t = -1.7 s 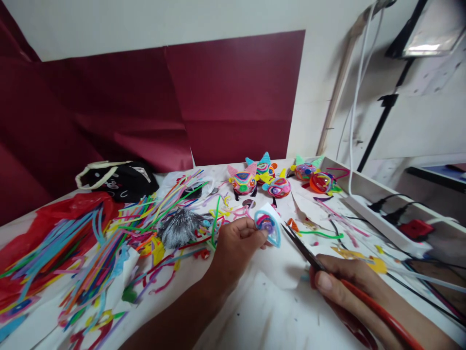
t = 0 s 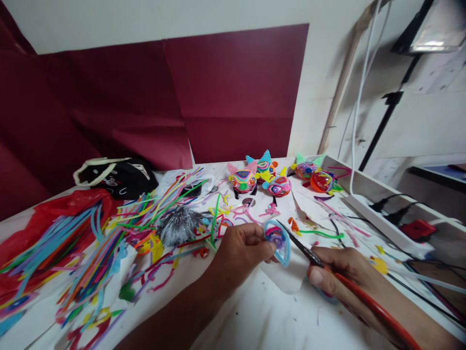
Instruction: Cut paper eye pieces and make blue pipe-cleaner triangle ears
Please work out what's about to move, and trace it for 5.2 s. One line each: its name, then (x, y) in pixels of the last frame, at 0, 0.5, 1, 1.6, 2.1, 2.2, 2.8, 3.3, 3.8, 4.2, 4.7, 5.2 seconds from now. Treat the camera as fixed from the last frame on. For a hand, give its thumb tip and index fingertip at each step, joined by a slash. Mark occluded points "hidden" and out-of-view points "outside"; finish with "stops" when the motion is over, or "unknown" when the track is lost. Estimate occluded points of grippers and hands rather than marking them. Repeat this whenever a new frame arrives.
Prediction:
red-handled scissors: (333, 278) (334, 278) (331, 277) (329, 278) (326, 280) (326, 280) (328, 266) (315, 269) (312, 267) (306, 273) (303, 275) (301, 276)
blue-rimmed paper eye piece: (277, 242) (277, 245) (275, 245) (273, 248) (272, 252) (272, 254) (281, 247) (275, 258) (272, 253) (262, 232) stops
white paper offcut: (285, 274) (284, 276) (279, 288) (275, 288) (273, 290) (273, 295) (295, 315) stops
left hand: (280, 248)/(276, 251) (277, 251)/(276, 251) (276, 253)/(271, 251) (271, 257)/(268, 254) (270, 260)/(266, 257) (271, 262)/(266, 258) (287, 256)/(280, 254) (288, 252)/(283, 250) (286, 255)/(278, 252) (269, 228)/(265, 234) stops
right hand: (305, 273)/(335, 290) (302, 277)/(333, 287) (300, 270)/(329, 287) (299, 277)/(326, 288) (297, 280)/(326, 289) (297, 279)/(327, 289) (291, 263)/(300, 251) (286, 275)/(289, 263) (284, 268)/(288, 262) (286, 263)/(286, 272) unknown

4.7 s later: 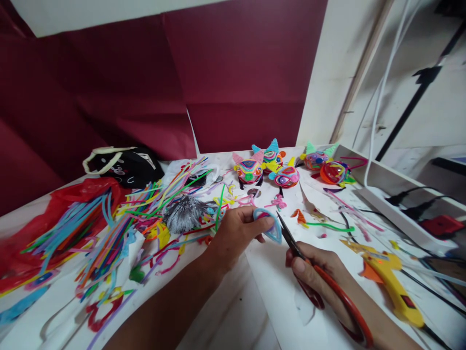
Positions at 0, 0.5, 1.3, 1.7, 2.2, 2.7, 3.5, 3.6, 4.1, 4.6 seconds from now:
blue-rimmed paper eye piece: (269, 225) (269, 224) (268, 228) (268, 230) (267, 231) (267, 232) (267, 236) (267, 236) (269, 239) (260, 216)
left hand: (278, 220)/(273, 225) (277, 219)/(271, 223) (278, 223)/(273, 227) (276, 225)/(272, 230) (276, 226)/(271, 229) (275, 227)/(270, 230) (275, 232)/(271, 235) (275, 232)/(271, 236) (278, 236)/(273, 239) (267, 211)/(264, 213)

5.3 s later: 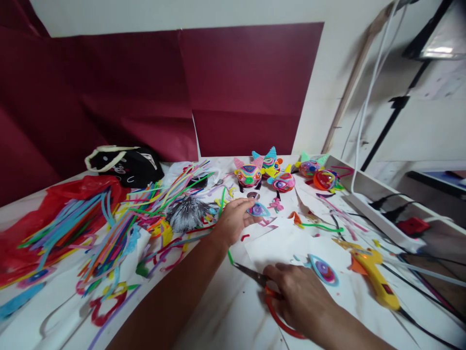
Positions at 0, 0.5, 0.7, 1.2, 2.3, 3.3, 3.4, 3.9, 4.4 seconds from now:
blue-rimmed paper eye piece: (258, 211) (264, 213) (269, 221) (277, 235) (260, 238) (230, 219) (230, 221) (232, 235) (231, 235)
blue-rimmed paper eye piece: (324, 270) (324, 270) (325, 268) (323, 264) (332, 286) (247, 262) (243, 263) stops
large white paper sheet: (291, 253) (291, 253) (291, 253) (291, 253) (291, 253) (291, 253) (291, 253) (291, 253) (319, 284)
left hand: (255, 203)/(256, 201) (261, 210)/(261, 205) (268, 217)/(267, 212) (280, 229)/(277, 225) (261, 231)/(261, 228) (230, 213)/(232, 212) (231, 216)/(232, 215) (234, 227)/(236, 228) (244, 225)/(245, 226)
right hand: (273, 293)/(270, 290) (282, 293)/(274, 292) (327, 280)/(321, 269) (325, 272)/(323, 264) (334, 297)/(328, 273) (250, 268)/(244, 255) (247, 270)/(242, 257) (294, 248)/(287, 232) (298, 234)/(288, 215)

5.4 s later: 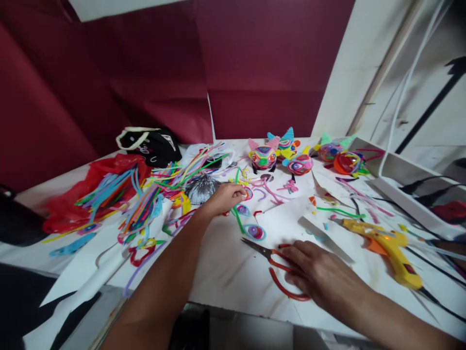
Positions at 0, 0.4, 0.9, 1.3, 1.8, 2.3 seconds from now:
red-handled scissors: (278, 261) (281, 266) (304, 264) (314, 243) (306, 242) (306, 242)
large white paper sheet: (306, 233) (306, 233) (303, 236) (322, 226) (335, 224) (335, 224)
green pipe cleaner: (238, 220) (235, 220) (224, 220) (220, 223) stops
left hand: (243, 197)/(246, 197) (232, 201)/(238, 202) (221, 200)/(231, 199) (234, 195)/(240, 195) (239, 205)/(246, 208) (238, 210)/(241, 214)
right hand: (293, 270)/(278, 252) (303, 275)/(283, 257) (327, 278)/(312, 260) (327, 259)/(318, 246) (276, 220)/(270, 221) (253, 229)/(257, 224)

